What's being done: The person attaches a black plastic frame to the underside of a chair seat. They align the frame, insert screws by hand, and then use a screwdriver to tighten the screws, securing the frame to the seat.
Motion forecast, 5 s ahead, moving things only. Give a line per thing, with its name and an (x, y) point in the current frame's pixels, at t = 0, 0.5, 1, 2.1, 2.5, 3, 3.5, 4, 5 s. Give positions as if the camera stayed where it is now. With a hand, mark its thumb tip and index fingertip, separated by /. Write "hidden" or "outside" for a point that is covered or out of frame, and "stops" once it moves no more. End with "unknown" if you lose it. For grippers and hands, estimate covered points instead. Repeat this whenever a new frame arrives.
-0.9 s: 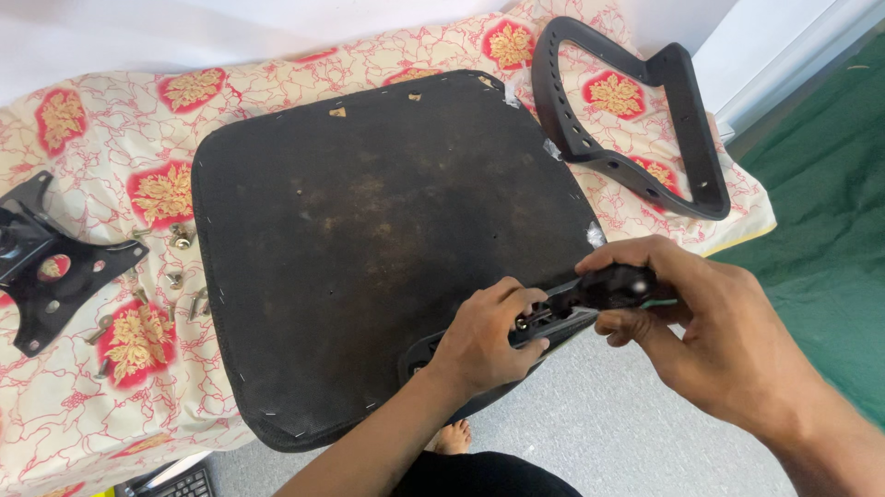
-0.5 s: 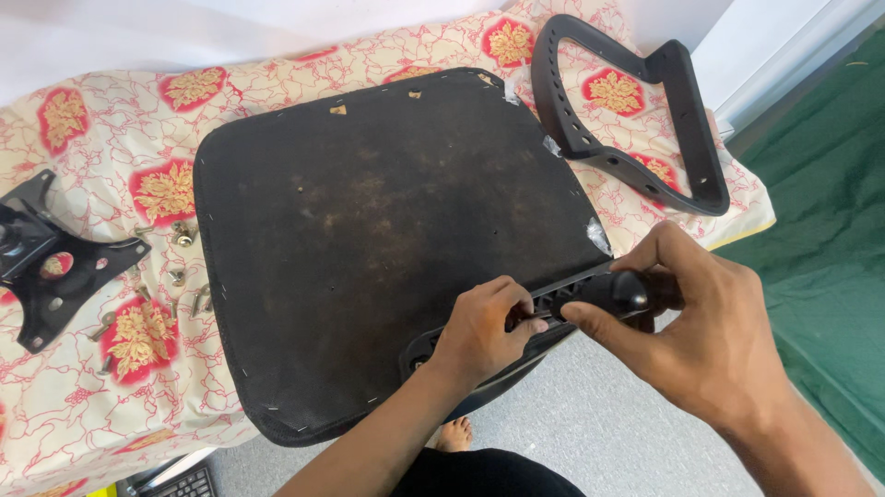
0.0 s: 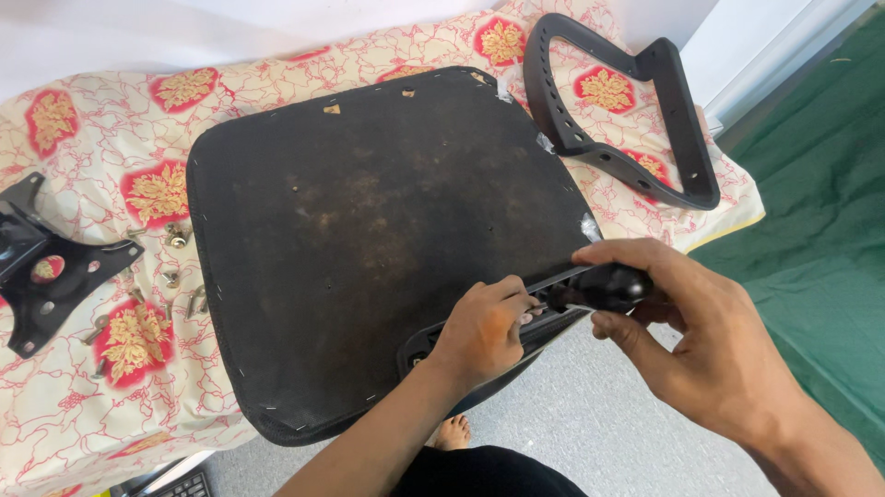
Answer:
black-handled screwdriver: (592, 290) (607, 294) (606, 298) (572, 273) (574, 290) (572, 270) (597, 286) (591, 254) (615, 271)
left hand: (522, 323)/(534, 312) (542, 318)/(526, 315) (533, 315)/(532, 312) (544, 319)/(525, 313) (527, 316)/(526, 318) (540, 322)/(521, 314) (531, 321)/(538, 316) (544, 318)/(524, 318) (536, 325)/(525, 317)
right hand: (595, 322)/(584, 253) (573, 294)/(642, 282) (605, 325)/(610, 267) (540, 284)/(592, 243) (542, 313)/(542, 248) (523, 264)/(554, 246) (571, 311)/(556, 280) (578, 285)/(582, 231) (606, 298)/(608, 254)

